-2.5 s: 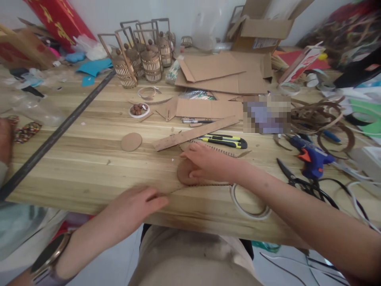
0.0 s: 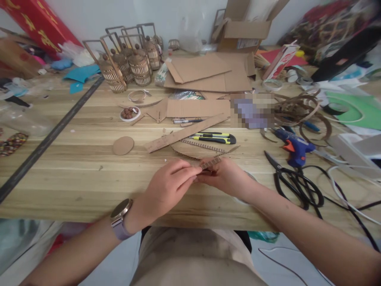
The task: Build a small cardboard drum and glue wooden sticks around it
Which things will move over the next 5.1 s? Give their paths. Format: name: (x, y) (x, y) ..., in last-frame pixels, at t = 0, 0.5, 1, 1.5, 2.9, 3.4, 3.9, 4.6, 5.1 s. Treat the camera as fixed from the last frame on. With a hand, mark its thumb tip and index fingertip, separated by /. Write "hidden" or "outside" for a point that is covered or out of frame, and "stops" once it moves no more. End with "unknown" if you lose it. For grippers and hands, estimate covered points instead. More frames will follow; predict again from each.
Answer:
round cardboard disc: (204, 172) (205, 170) (207, 172) (210, 177) (192, 171) (195, 182) (196, 188) (200, 187) (198, 184)
narrow corrugated cardboard strip: (208, 164) (210, 165) (213, 168) (218, 175) (191, 191) (192, 192) (200, 189) (202, 183) (197, 172)
roll of white double-sided tape: (243, 188) (243, 188) (243, 188) (243, 188) (252, 198) (252, 196) (251, 202) (224, 203) (229, 204)
left hand: (192, 174)/(202, 172) (195, 174)/(203, 173) (194, 176)/(201, 175) (205, 176)/(208, 175) (188, 165)/(189, 153) (187, 180)/(197, 172) (187, 188)/(204, 182) (194, 187)/(206, 176) (192, 180)/(197, 173)
right hand: (194, 177)/(200, 180) (204, 178)/(198, 161) (211, 173)/(205, 173) (207, 176)/(207, 180) (226, 181)/(227, 185) (225, 180)/(229, 183) (223, 181)/(227, 184) (211, 183)/(205, 179) (212, 181)/(207, 181)

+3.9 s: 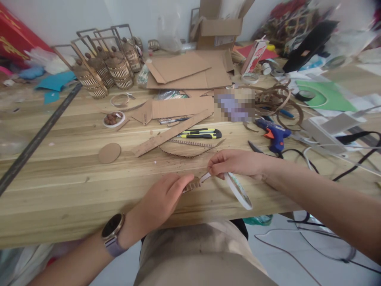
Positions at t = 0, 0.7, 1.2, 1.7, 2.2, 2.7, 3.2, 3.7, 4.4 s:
round cardboard disc: (187, 186) (191, 184) (188, 181) (195, 179) (198, 179) (195, 183) (171, 170) (159, 235) hidden
narrow corrugated cardboard strip: (190, 186) (192, 180) (186, 170) (197, 170) (202, 173) (198, 174) (184, 161) (195, 162) (186, 151)
roll of white double-sided tape: (238, 191) (215, 197) (219, 197) (219, 199) (219, 201) (221, 200) (220, 189) (211, 179) (199, 165)
left hand: (178, 187)/(193, 178) (184, 185)/(195, 172) (181, 179)/(186, 171) (191, 178)/(198, 161) (193, 182)/(199, 172) (193, 184)/(197, 180) (169, 155)/(173, 140) (194, 165)/(191, 174) (185, 153)/(183, 161)
right hand: (211, 175)/(215, 178) (200, 179)/(195, 176) (201, 176)/(197, 177) (201, 176)/(198, 178) (201, 179)/(202, 181) (196, 182)/(192, 171) (204, 173)/(195, 162) (202, 166)/(198, 150) (187, 169)/(198, 173)

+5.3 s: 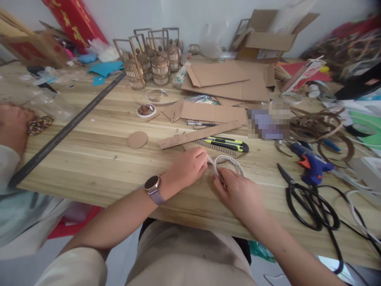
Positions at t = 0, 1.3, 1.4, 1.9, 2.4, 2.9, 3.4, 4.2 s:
narrow corrugated cardboard strip: (208, 158) (205, 153) (202, 153) (201, 152) (166, 167) (205, 152) (206, 153) (182, 158)
roll of white double-sided tape: (229, 171) (228, 167) (228, 168) (228, 167) (232, 162) (239, 155) (246, 153) (234, 171)
left hand: (205, 159)/(206, 162) (199, 152)/(198, 156) (198, 150)/(196, 154) (198, 152)/(198, 155) (201, 158)/(204, 162) (202, 155)/(200, 159) (198, 152)/(195, 158) (208, 159)/(208, 159)
right hand: (218, 175)/(219, 182) (215, 170)/(218, 171) (216, 170)/(218, 170) (215, 170)/(218, 170) (220, 168)/(221, 169) (226, 163)/(226, 166) (234, 164)/(230, 162) (230, 178)/(230, 179)

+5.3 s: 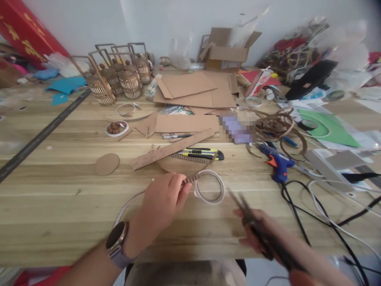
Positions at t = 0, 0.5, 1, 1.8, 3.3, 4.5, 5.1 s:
narrow corrugated cardboard strip: (152, 189) (151, 194) (150, 194) (151, 195) (145, 178) (173, 138) (199, 173)
roll of white double-sided tape: (210, 187) (210, 187) (210, 187) (210, 187) (210, 187) (268, 162) (258, 166)
black scissors: hidden hidden (215, 222) (217, 221) hidden (263, 193) (263, 193)
left hand: (188, 182)/(184, 184) (188, 186)/(185, 191) (189, 187)/(186, 193) (190, 189)/(190, 188) (180, 175)/(180, 176) (167, 146)/(169, 147) (195, 181)/(193, 191)

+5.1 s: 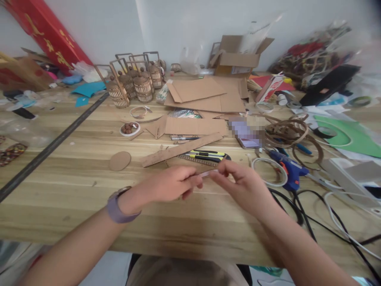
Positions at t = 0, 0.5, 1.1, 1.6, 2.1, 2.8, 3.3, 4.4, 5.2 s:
narrow corrugated cardboard strip: (205, 173) (213, 166) (220, 176) (218, 179) (222, 178) (221, 180) (226, 181) stops
left hand: (202, 181)/(199, 190) (173, 181)/(172, 192) (178, 170)/(173, 179) (175, 166)/(172, 176) (179, 170)/(177, 178) (180, 172)/(178, 179) (180, 174)/(178, 180) (178, 177)/(177, 183) (179, 176)/(180, 180)
right hand: (211, 170)/(220, 183) (251, 155)/(252, 159) (195, 178)/(194, 176) (191, 184)/(189, 181) (193, 183)/(191, 180) (192, 184)/(190, 181) (194, 181)/(191, 177) stops

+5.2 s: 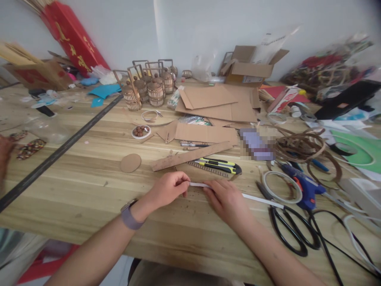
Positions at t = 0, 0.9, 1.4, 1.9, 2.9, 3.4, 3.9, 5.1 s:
narrow corrugated cardboard strip: (238, 193) (233, 178) (231, 176) (232, 175) (233, 175) (229, 179) (242, 185) (230, 186)
white tape backing strip: hidden hidden hidden hidden hidden (257, 176) (371, 190) hidden
left hand: (189, 183)/(189, 187) (196, 188)/(196, 194) (193, 191)/(196, 195) (195, 192)/(197, 197) (196, 193)/(197, 199) (194, 183)/(192, 189) (199, 185)/(193, 191) (201, 184)/(194, 191)
right hand: (206, 188)/(203, 186) (202, 187)/(201, 193) (203, 189)/(201, 195) (204, 189)/(202, 196) (205, 190)/(203, 195) (274, 170)/(271, 173) outside (235, 187)/(230, 175)

